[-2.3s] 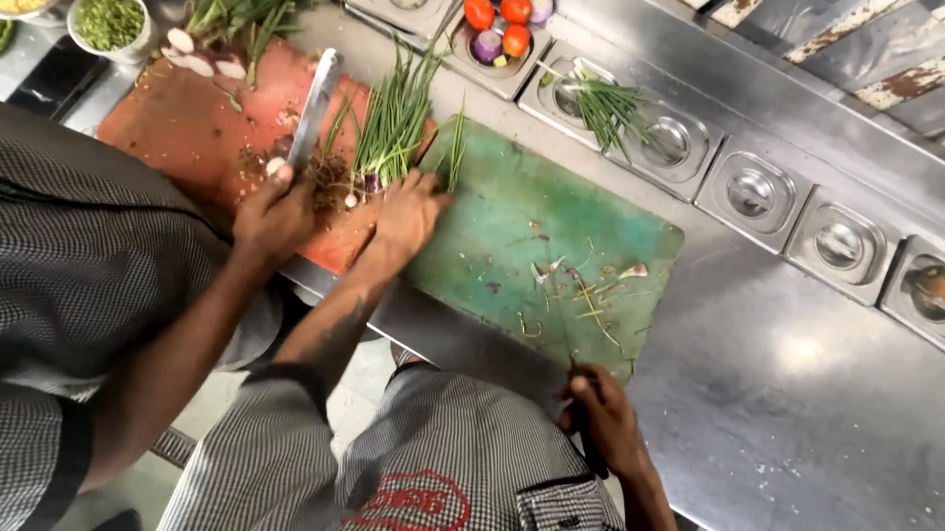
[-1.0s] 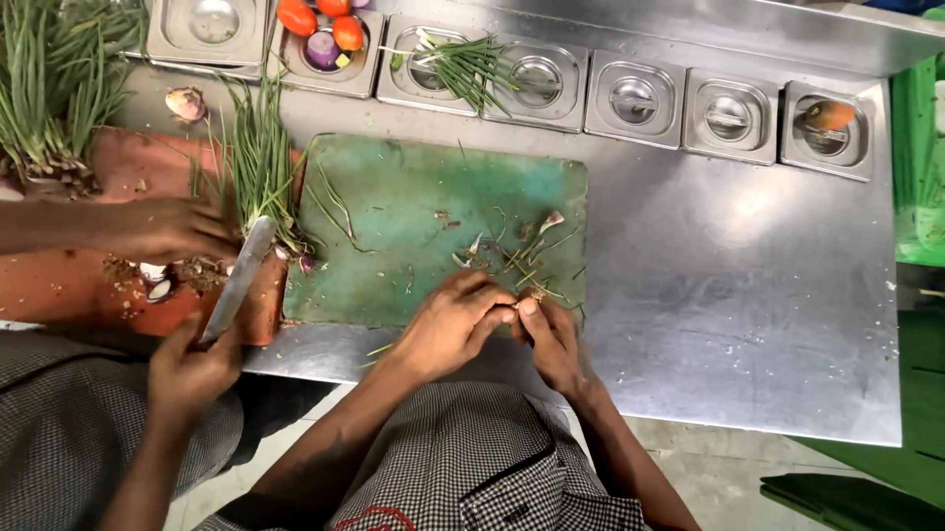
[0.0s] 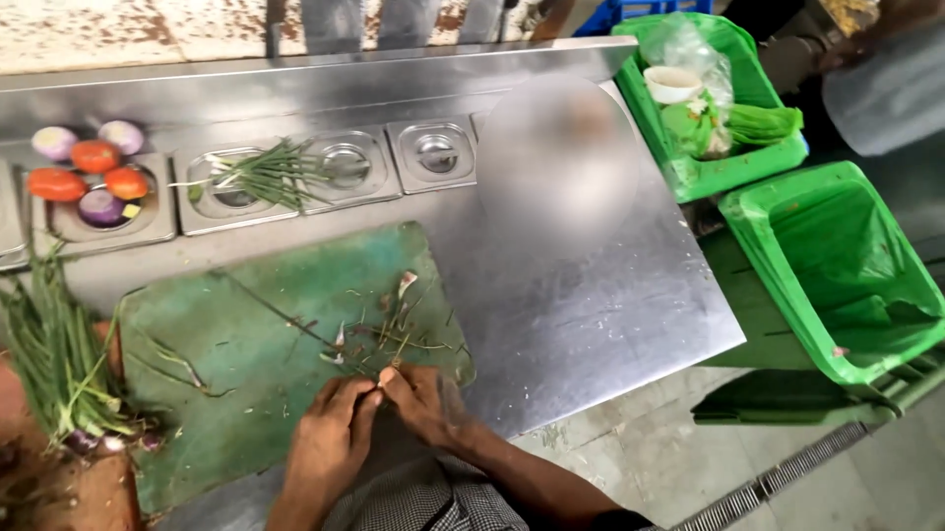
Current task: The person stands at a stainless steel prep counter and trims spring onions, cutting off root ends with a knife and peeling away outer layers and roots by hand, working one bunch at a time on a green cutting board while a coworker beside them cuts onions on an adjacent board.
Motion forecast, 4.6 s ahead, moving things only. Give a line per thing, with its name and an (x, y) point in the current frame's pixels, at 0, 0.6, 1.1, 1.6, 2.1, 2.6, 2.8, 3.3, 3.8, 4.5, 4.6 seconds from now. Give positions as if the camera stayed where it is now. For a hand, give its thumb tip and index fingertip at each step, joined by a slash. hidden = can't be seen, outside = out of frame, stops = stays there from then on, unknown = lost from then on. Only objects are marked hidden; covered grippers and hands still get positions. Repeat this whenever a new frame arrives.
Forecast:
long black-handled knife: (322, 339) (372, 364) (392, 373) (441, 328) (420, 282) (402, 297) (393, 318) (418, 319) (441, 309) stops
spring onion with slim white end: (363, 395) (373, 401) (330, 405) (367, 368) (389, 393) (394, 408) (411, 410) (447, 417) (444, 413) stops
left hand: (377, 398)/(373, 387) (376, 402)/(370, 392) (352, 396)/(348, 382) (371, 369)/(376, 341) (388, 385)/(389, 373) (381, 385)/(384, 376) (382, 386)/(388, 380) (358, 375)/(360, 372) (401, 383)/(405, 369) stops
right hand: (390, 370)/(391, 390) (398, 376)/(396, 406) (407, 370)/(397, 412) (422, 374)/(424, 376) (404, 374)/(414, 354) (398, 389)/(408, 368) (404, 400)/(413, 378) (428, 406)/(427, 399) (434, 397)/(430, 387) (421, 411)/(430, 401) (419, 411)/(430, 402)

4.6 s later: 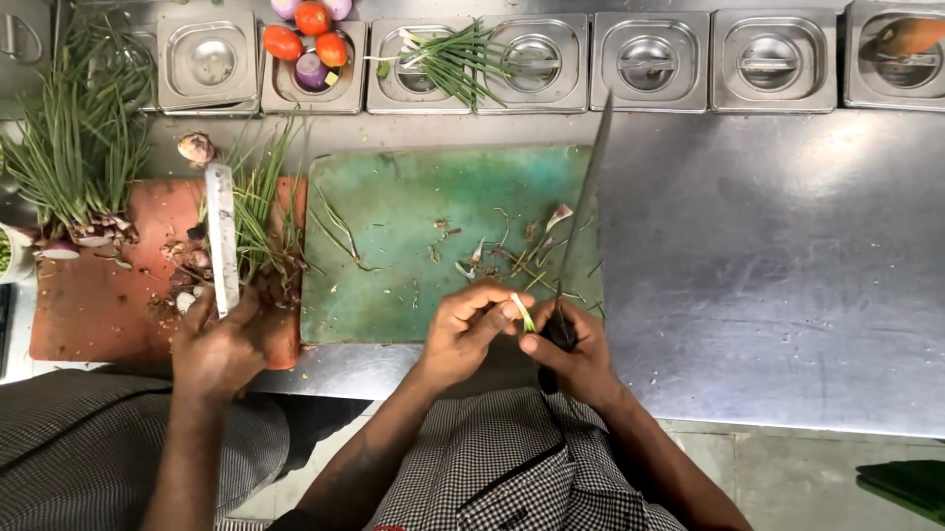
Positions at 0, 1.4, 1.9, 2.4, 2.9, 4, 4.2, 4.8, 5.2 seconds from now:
long black-handled knife: (574, 242) (561, 235) (559, 231) (566, 230) (562, 230) (569, 243) (541, 264) (493, 303) (570, 290)
spring onion with slim white end: (543, 351) (538, 334) (544, 343) (543, 339) (546, 345) (475, 272) (457, 254) (452, 280) (424, 215)
left hand: (512, 308)/(526, 302) (477, 283)/(477, 292) (519, 305)/(514, 271) (491, 276)/(501, 276) (517, 293)/(512, 274) (426, 244)/(443, 237) (392, 232)/(409, 222) (413, 248)/(425, 250) (392, 185)/(406, 189)
right hand: (525, 341)/(538, 336) (520, 327)/(537, 319) (526, 326)/(536, 319) (530, 331)/(536, 325) (534, 321)/(537, 316) (541, 291)/(537, 282) (523, 315)/(530, 289) (516, 332)/(505, 365) (576, 327)/(566, 363)

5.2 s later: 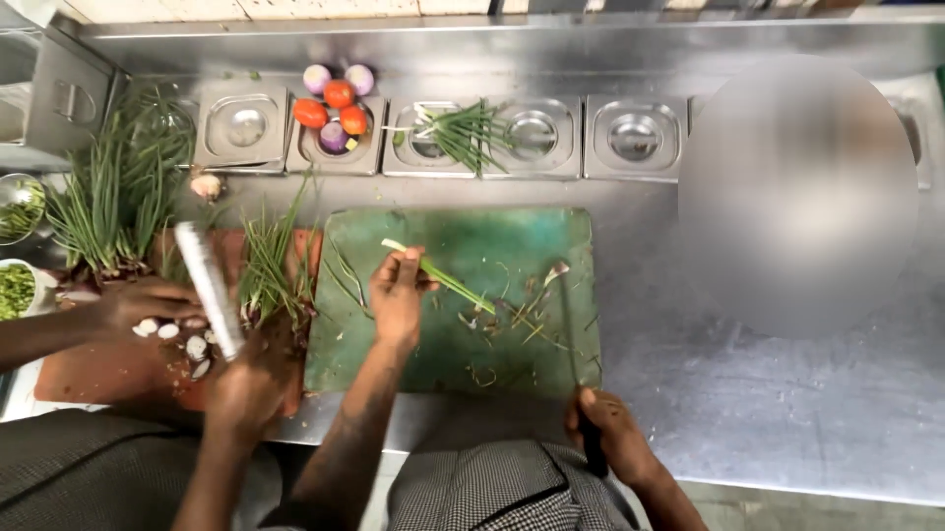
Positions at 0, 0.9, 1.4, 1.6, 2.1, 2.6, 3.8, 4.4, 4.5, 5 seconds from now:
long black-handled knife: (573, 354) (560, 352) (560, 326) (556, 323) (524, 291) (528, 294) (579, 257) (556, 271) (554, 271) (590, 279)
spring onion with slim white end: (440, 276) (473, 102) stops
spring onion with small white bulb: hidden hidden (329, 289) (399, 297) (516, 342) (525, 354) (527, 368) (540, 365) (542, 366) (553, 381)
left hand: (414, 248)/(426, 252) (414, 309)/(409, 304) (364, 320)/(364, 308) (427, 327)/(432, 309) (534, 360)/(538, 337) (539, 363)/(538, 343) (536, 356)/(541, 354) (529, 342)/(532, 338) (520, 339)/(524, 333) (492, 317)/(490, 308)
right hand: (577, 390)/(568, 428) (559, 362)/(549, 365) (551, 364)/(546, 357) (547, 368)/(545, 350) (547, 358)/(546, 340) (563, 348)/(548, 367) (550, 344)/(553, 339) (542, 355)/(546, 345) (541, 354)/(547, 347) (555, 367)/(552, 362)

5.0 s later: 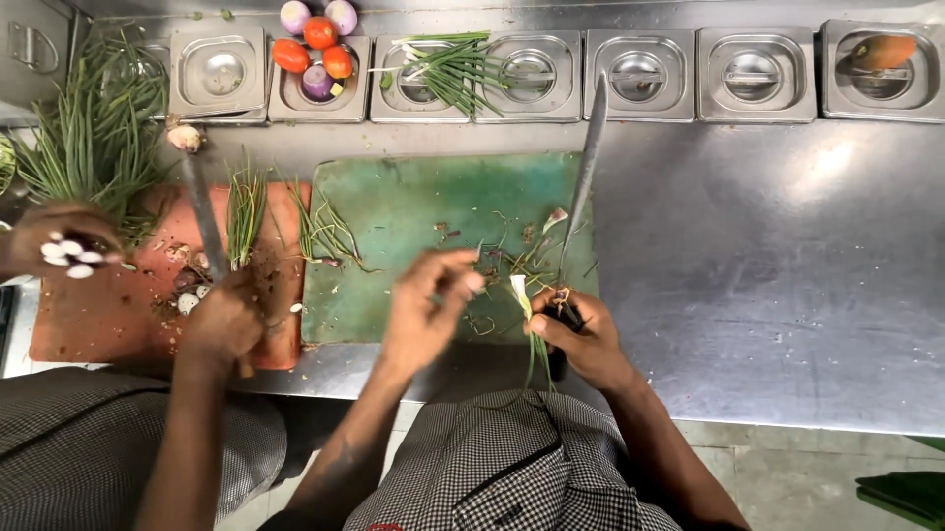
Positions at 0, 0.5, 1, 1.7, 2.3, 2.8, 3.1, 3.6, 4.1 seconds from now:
long black-handled knife: (573, 229) (572, 234) (585, 212) (652, 234) (662, 184) (539, 238) (523, 251) (616, 298) (535, 271)
spring onion with small white bulb: (534, 336) (537, 340) (509, 304) (513, 300) (528, 294) (468, 257) (451, 261) (453, 268) (464, 271)
left hand: (468, 273)/(465, 263) (511, 301)/(520, 293) (519, 303)/(513, 289) (468, 271)/(469, 267) (519, 302)/(515, 268) (432, 238)/(450, 227) (420, 244)/(437, 239) (417, 243)/(430, 241) (427, 247)/(439, 247)
right hand: (536, 322)/(533, 316) (525, 325)/(530, 320) (534, 304)/(548, 296) (572, 294)/(578, 284) (588, 272)/(592, 261) (527, 311)/(541, 291) (549, 301)/(529, 321) (613, 336)/(590, 370) (525, 340)/(538, 313)

